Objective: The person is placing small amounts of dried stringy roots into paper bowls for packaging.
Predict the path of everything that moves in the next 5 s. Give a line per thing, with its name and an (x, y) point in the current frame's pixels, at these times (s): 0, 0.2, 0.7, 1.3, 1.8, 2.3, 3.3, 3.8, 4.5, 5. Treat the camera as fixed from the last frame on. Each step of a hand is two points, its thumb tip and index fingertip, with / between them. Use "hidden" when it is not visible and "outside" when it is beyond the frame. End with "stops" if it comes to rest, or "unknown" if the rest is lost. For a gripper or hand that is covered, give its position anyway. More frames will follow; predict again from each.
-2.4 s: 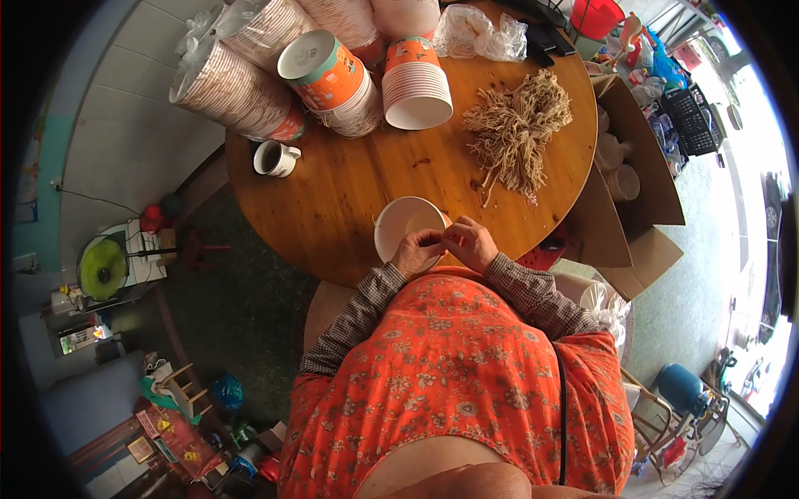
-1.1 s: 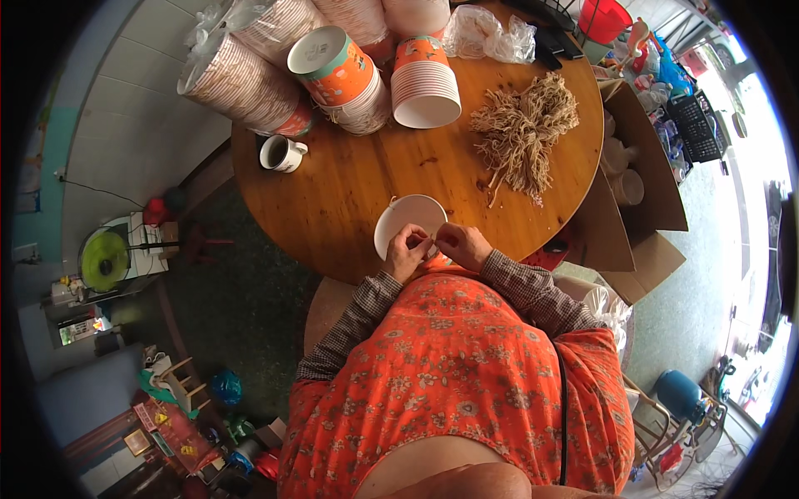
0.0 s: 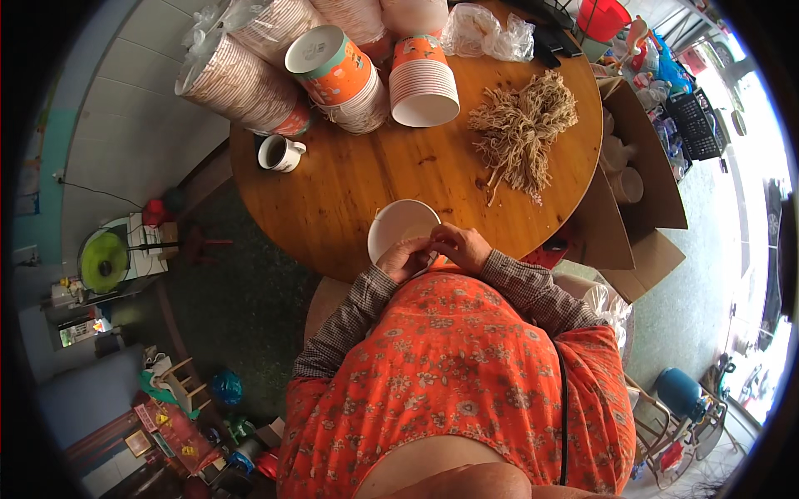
orange paper bowl: (403, 228) (403, 228) (418, 220) (422, 215) (428, 217) (417, 202) (393, 175) (322, 56) (327, 64) (331, 62)
single tan string: (428, 245) (433, 245) (445, 247) (434, 238) (446, 227) (442, 238) (363, 169) hidden hidden hidden
left hand: (427, 239)/(429, 241) (429, 239)/(434, 240) (440, 250)/(437, 247) (438, 242)/(434, 240) (433, 247)/(427, 246) (430, 244)/(426, 240) (344, 170)/(348, 169) (295, 90)/(296, 91) (313, 63)/(282, 60) (331, 97)/(301, 87)
right hand: (438, 244)/(436, 237) (439, 242)/(438, 238) (449, 225)/(448, 227) (443, 241)/(442, 230) (462, 208)/(471, 204) (461, 219)/(469, 216) (446, 183)/(432, 165) (464, 162)/(457, 148) (479, 176)/(474, 169) (496, 147)/(497, 144)

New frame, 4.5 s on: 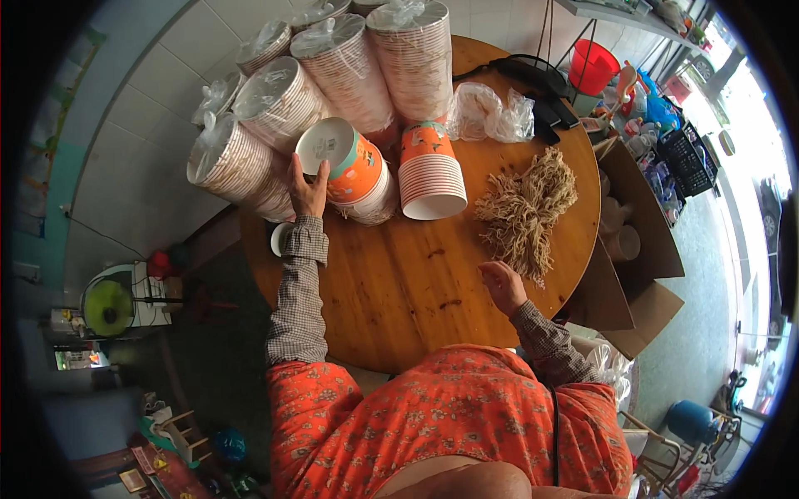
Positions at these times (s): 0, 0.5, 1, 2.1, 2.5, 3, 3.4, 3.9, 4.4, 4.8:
orange paper bowl: (434, 203) (434, 203) (432, 203) (424, 245) (416, 297) (430, 296) stops
single tan string: hidden hidden hidden hidden (496, 268) (502, 270) (494, 300) (457, 325) (443, 334) (450, 333)
left hand: (327, 161)/(296, 152) (346, 196)/(315, 182) (414, 336)/(408, 326) (391, 284)/(388, 279) (398, 325)/(395, 319) (420, 329)/(429, 334) (466, 301)/(471, 298) (435, 318)/(451, 327) (434, 330)/(436, 336) (447, 333)/(442, 334)
right hand: (488, 275)/(483, 268) (502, 237)/(503, 233) (455, 199)/(460, 193) (450, 249)/(446, 218) (497, 245)/(501, 240) (498, 277)/(497, 274) (483, 315)/(481, 310) (462, 321)/(460, 318) (457, 341)/(454, 332) (452, 338)/(452, 334)

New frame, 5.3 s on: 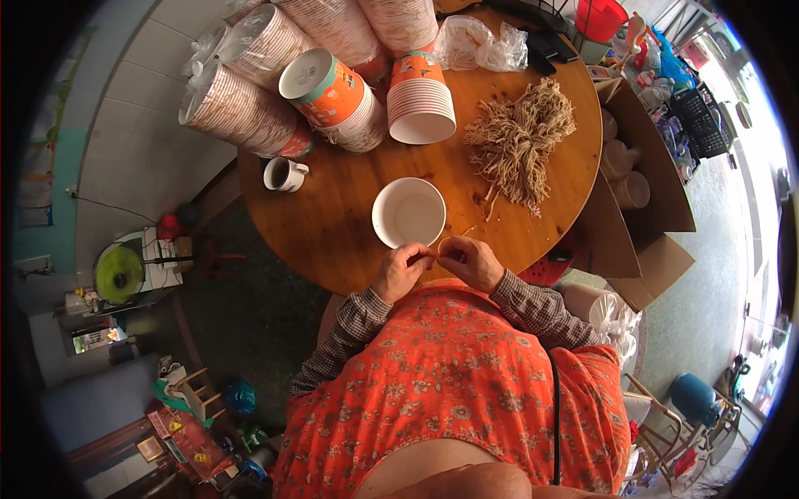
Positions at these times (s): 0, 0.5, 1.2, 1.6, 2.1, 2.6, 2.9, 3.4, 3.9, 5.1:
orange paper bowl: (409, 213) (409, 213) (437, 207) (430, 204) (441, 212) (412, 202) (411, 203) (417, 212) (450, 220) (408, 210)
single tan string: (439, 247) (449, 239) (458, 208) (447, 217) (448, 218) (449, 222) (451, 233) (429, 245) (436, 241) (448, 252)
left hand: (430, 257)/(430, 254) (440, 255)/(438, 251) (425, 229)/(424, 204) (421, 235)/(419, 213) (423, 238)/(422, 219) (426, 247)/(423, 220) (423, 246)/(422, 222) (422, 247)/(420, 228) (426, 252)/(424, 244) (437, 238)/(437, 225)
right hand: (442, 259)/(446, 255) (455, 256)/(456, 254) (462, 220)/(464, 217) (449, 225)/(453, 221) (438, 259)/(437, 251) (431, 271)/(432, 265) (435, 270)/(436, 263) (436, 279)/(432, 270) (442, 263)/(443, 256) (442, 224)/(442, 226)

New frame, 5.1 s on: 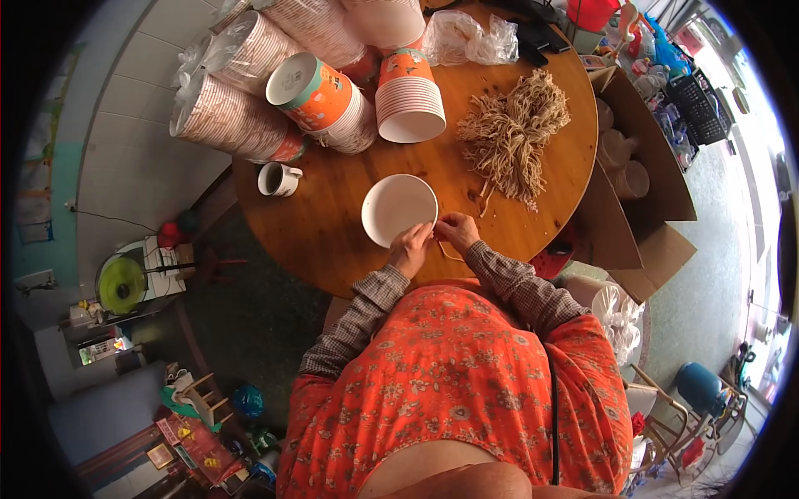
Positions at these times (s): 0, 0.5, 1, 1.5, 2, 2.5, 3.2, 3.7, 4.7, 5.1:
single tan string: (443, 251) (441, 246) (444, 232) (443, 217) (449, 205) (450, 205) (454, 213) (458, 212) stops
left hand: (431, 237)/(430, 224) (427, 225)/(426, 223) (418, 213)/(423, 218) (445, 224)/(446, 228) (438, 218)/(441, 222) (437, 227)/(438, 230) (442, 227)/(444, 226) (437, 221)/(436, 224) (439, 225)/(444, 224) (441, 228)/(443, 229)
right hand: (435, 223)/(435, 225) (437, 228)/(437, 230) (458, 241)/(460, 238) (448, 214)/(448, 209) (448, 223)/(449, 220) (461, 217)/(462, 215) (450, 226)/(447, 223) (447, 229)/(449, 226) (448, 228)/(451, 224) (460, 221)/(462, 223)

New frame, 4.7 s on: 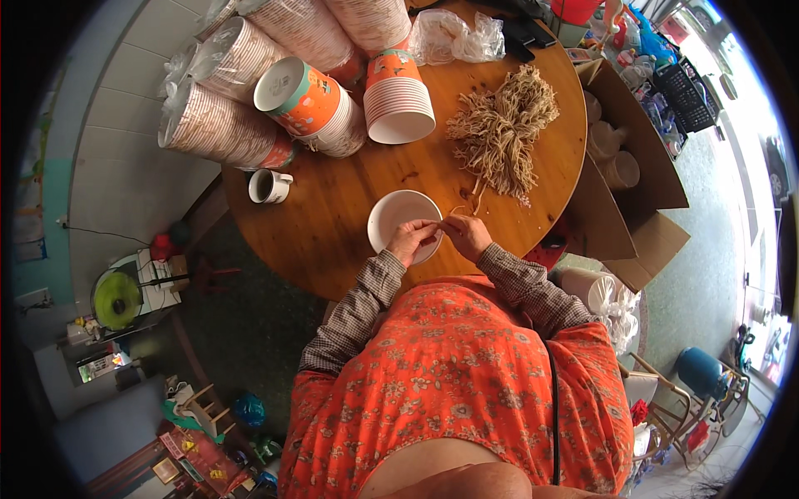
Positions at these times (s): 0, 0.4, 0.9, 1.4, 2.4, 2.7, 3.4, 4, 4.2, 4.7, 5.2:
orange paper bowl: (404, 226) (404, 226) (406, 226) (406, 227) (406, 231) (401, 232) (386, 230) (386, 230) (386, 230) (386, 230) (400, 228)
single tan string: (454, 210) (454, 213) (456, 208) (455, 220) (456, 237) (447, 237) (453, 226) (417, 229) (414, 231) (431, 233) (428, 228)
left hand: (433, 225)/(438, 224) (436, 228)/(438, 229) (443, 230)/(442, 224) (447, 235)/(443, 234) (444, 247)/(437, 245) (437, 250)/(429, 248) (434, 226)/(445, 233) (423, 236)/(425, 230) (424, 242)/(424, 235) (432, 245)/(432, 239) (402, 264)/(402, 262)
right hand: (443, 227)/(445, 224) (455, 220)/(457, 222) (453, 220)/(456, 223) (451, 233)/(457, 233) (460, 228)/(461, 236) (458, 226)/(459, 233) (445, 261)/(445, 256) (420, 228)/(419, 228) (416, 222)/(415, 225) (433, 202)/(432, 208) (526, 157)/(523, 154)

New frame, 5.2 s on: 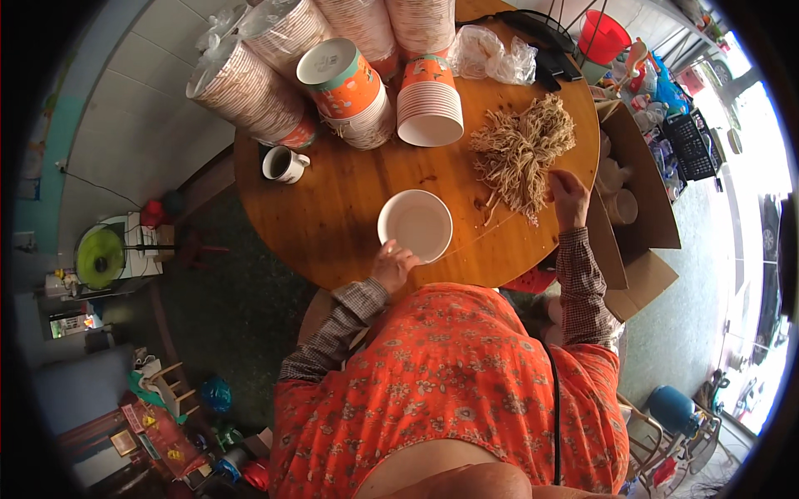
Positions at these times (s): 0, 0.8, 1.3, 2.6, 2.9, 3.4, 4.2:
orange paper bowl: (415, 226) (426, 240) (422, 241) (418, 205) stops
single tan string: (452, 226) (447, 218) (445, 209) (433, 222) stops
left hand: (411, 261)/(411, 259) (447, 219)/(443, 220) (471, 244)/(446, 247) (431, 231)/(423, 225) stops
right hand: (548, 176)/(545, 174) (455, 223)/(454, 218) (462, 177)/(459, 178) (450, 220)/(452, 217) stops

